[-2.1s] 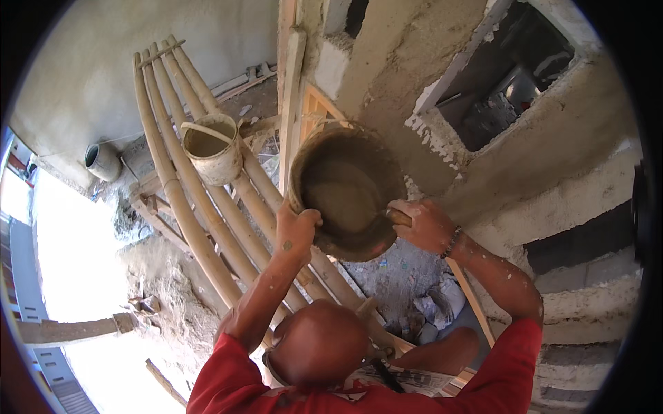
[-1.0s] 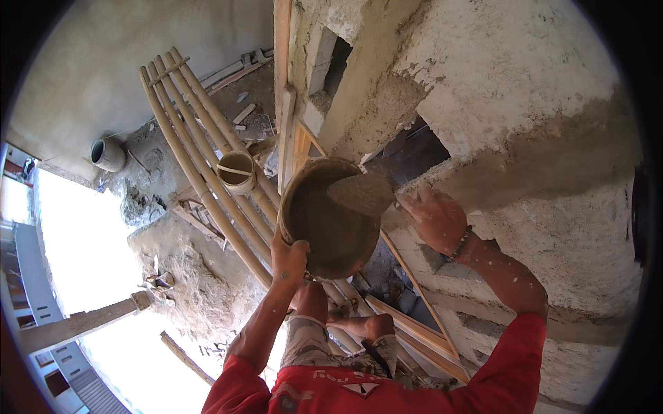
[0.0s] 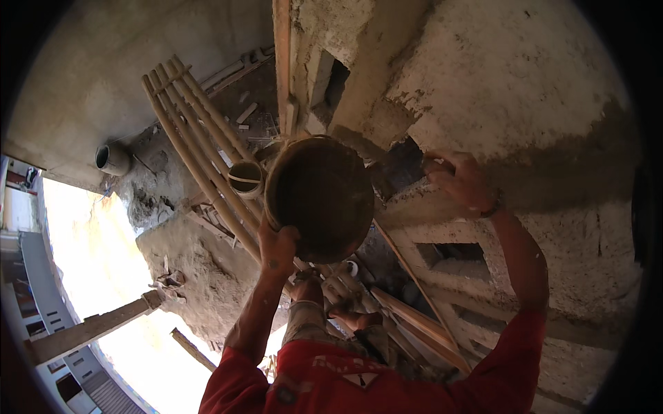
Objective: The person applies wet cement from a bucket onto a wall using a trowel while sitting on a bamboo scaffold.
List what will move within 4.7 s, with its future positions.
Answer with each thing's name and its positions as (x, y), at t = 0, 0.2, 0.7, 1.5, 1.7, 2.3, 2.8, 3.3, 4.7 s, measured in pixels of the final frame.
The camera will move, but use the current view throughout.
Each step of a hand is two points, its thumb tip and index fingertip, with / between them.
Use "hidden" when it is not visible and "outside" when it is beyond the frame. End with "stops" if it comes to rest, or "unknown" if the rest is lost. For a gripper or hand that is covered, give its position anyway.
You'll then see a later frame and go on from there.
cement-coated mortar bucket: (319, 199) (315, 204) (355, 201) (328, 183) (326, 189) (374, 208) (341, 212) (352, 228) (374, 230)
wooden-handled trowel: (388, 155) (471, 83) (378, 210) (474, 78) (500, 66) (386, 225) (386, 230) (490, 171) (524, 158)
left hand: (294, 230)/(289, 203) (290, 233)/(282, 205) (320, 227)/(315, 194) (291, 220)/(285, 184) (292, 224)/(287, 187) (340, 231)/(337, 197) (312, 240)/(308, 212) (325, 249)/(322, 221) (344, 250)/(341, 221)
right hand: (439, 173)/(436, 150) (494, 126)/(496, 103) (403, 226)/(398, 211) (517, 117)/(514, 93) (537, 118)/(537, 90) (411, 246)/(405, 228) (436, 255)/(432, 228) (515, 210)/(518, 181) (537, 215)/(546, 187)

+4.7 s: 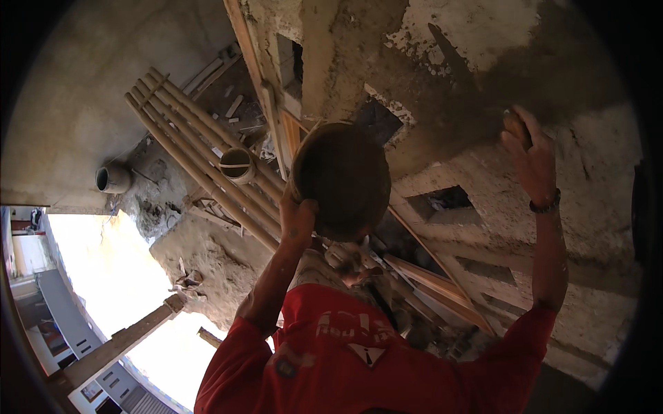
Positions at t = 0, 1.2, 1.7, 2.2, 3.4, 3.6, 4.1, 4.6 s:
cement-coated mortar bucket: (340, 181) (350, 162) (360, 156) (373, 160) (340, 145) (343, 145) (316, 139) (294, 145)
wooden-handled trowel: (471, 86) (416, 153) (435, 135) (382, 185) (384, 128) (374, 154) (356, 112) hidden
left hand: (313, 203)/(309, 178) (310, 189)/(306, 161) (320, 178)/(316, 134) (326, 178)/(324, 139) (295, 172)/(289, 129) (302, 167)/(294, 126) (273, 172)/(267, 138) (257, 180)/(248, 140)
right hand: (499, 140)/(505, 111) (491, 168)/(485, 137) (489, 167)/(480, 136) (407, 211)/(400, 191) (430, 153)/(416, 128) (400, 178)/(387, 162) (435, 148)/(425, 107) unknown

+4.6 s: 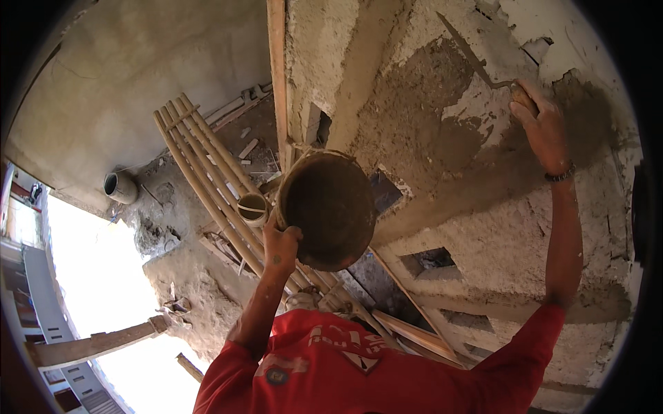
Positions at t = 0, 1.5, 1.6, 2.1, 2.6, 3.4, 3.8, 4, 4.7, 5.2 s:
cement-coated mortar bucket: (325, 210) (321, 203) (325, 205) (351, 199) (355, 189) (335, 200) (364, 196) (373, 197) (334, 176) (333, 189)
wooden-handled trowel: (482, 70) (423, 82) (477, 33) (383, 194) (369, 206) (481, 49) (391, 191) (385, 218) (417, 118) (501, 2)
left hand: (297, 231)/(292, 201) (289, 226)/(282, 196) (293, 228)/(285, 197) (317, 216)/(316, 185) (315, 208)/(314, 182) (301, 221)/(299, 193) (329, 209)/(330, 181) (339, 207)/(338, 180) (298, 201)/(293, 169) (297, 212)/(295, 182)
right hand: (512, 108)/(513, 85) (462, 98)/(462, 80) (491, 69)/(493, 50) (417, 208)/(407, 192) (398, 224)/(391, 202) (525, 92)/(519, 66) (419, 212)/(414, 198) (401, 229)/(397, 213) (493, 141)/(484, 103) (545, 45)/(538, 25)

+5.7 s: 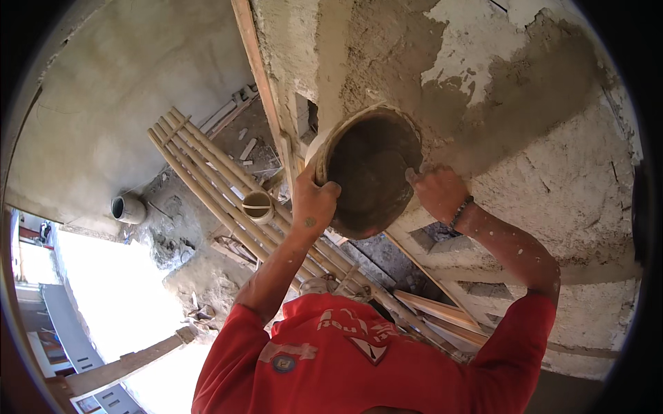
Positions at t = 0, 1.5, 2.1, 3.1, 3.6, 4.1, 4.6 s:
cement-coated mortar bucket: (367, 171) (372, 187) (384, 181) (366, 187) (366, 189) (375, 181) (372, 172)
wooden-handled trowel: (394, 171) (413, 174) (388, 203) (423, 189) (379, 198) (396, 182) (384, 182)
left hand: (332, 186)/(330, 157) (339, 203)/(340, 175) (344, 196)/(344, 171) (334, 205)/(334, 179) (333, 206)/(330, 174) (345, 195)/(341, 164) (334, 191)/(329, 157)
right hand: (422, 189)/(414, 177) (445, 192)/(438, 178) (418, 224)/(414, 205) (472, 203)/(463, 180) (402, 216)/(397, 204) (419, 203)/(415, 192) (417, 204)/(414, 179)

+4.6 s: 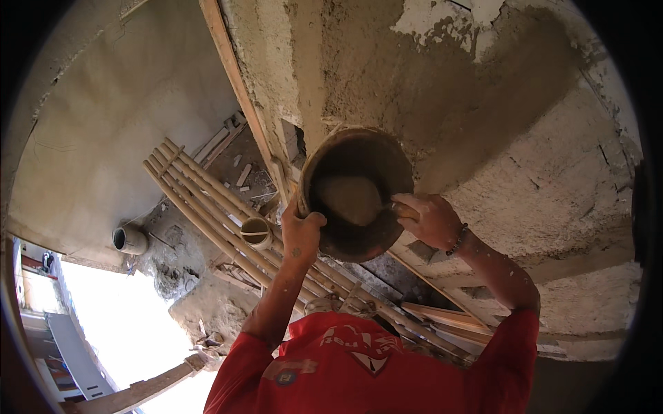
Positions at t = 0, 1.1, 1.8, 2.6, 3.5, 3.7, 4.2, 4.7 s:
cement-coated mortar bucket: (355, 194) (346, 201) (348, 195) (354, 211) (362, 204) (368, 210) (366, 193) (349, 197)
wooden-handled trowel: (368, 203) (392, 203) (346, 198) (364, 239) (389, 199) (377, 236) (387, 196) (455, 135)
left hand: (320, 217)/(312, 184) (312, 223)/(308, 195) (320, 230)/(313, 202) (321, 231)/(318, 204) (334, 224)/(328, 193) (338, 229)/(336, 200) (326, 220)/(323, 189) (312, 229)/(305, 197)
right hand: (403, 220)/(397, 196) (440, 215)/(429, 194) (360, 229)/(359, 205) (388, 255)/(375, 240) (413, 222)/(409, 213) (394, 242)/(387, 231) (425, 217)/(421, 194) (516, 151)/(505, 126)

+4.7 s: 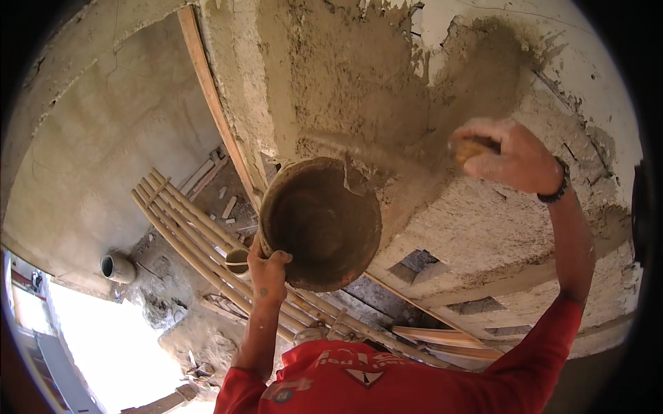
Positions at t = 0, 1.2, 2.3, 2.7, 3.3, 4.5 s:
cement-coated mortar bucket: (320, 224) (348, 231) (283, 222) (299, 218) (294, 216) (257, 225)
wooden-handled trowel: (409, 158) (366, 247) outside (361, 132) (330, 215) outside
left hand: (286, 253)/(280, 224) (320, 254)/(311, 223) (254, 254)/(245, 227) (271, 246)/(264, 218) (272, 248)/(261, 219) (234, 260)/(223, 235)
right hand: (469, 166)/(459, 144) (389, 250)/(380, 236) (461, 2)/outside (414, 143)/(406, 118) (351, 221)/(345, 211) outside

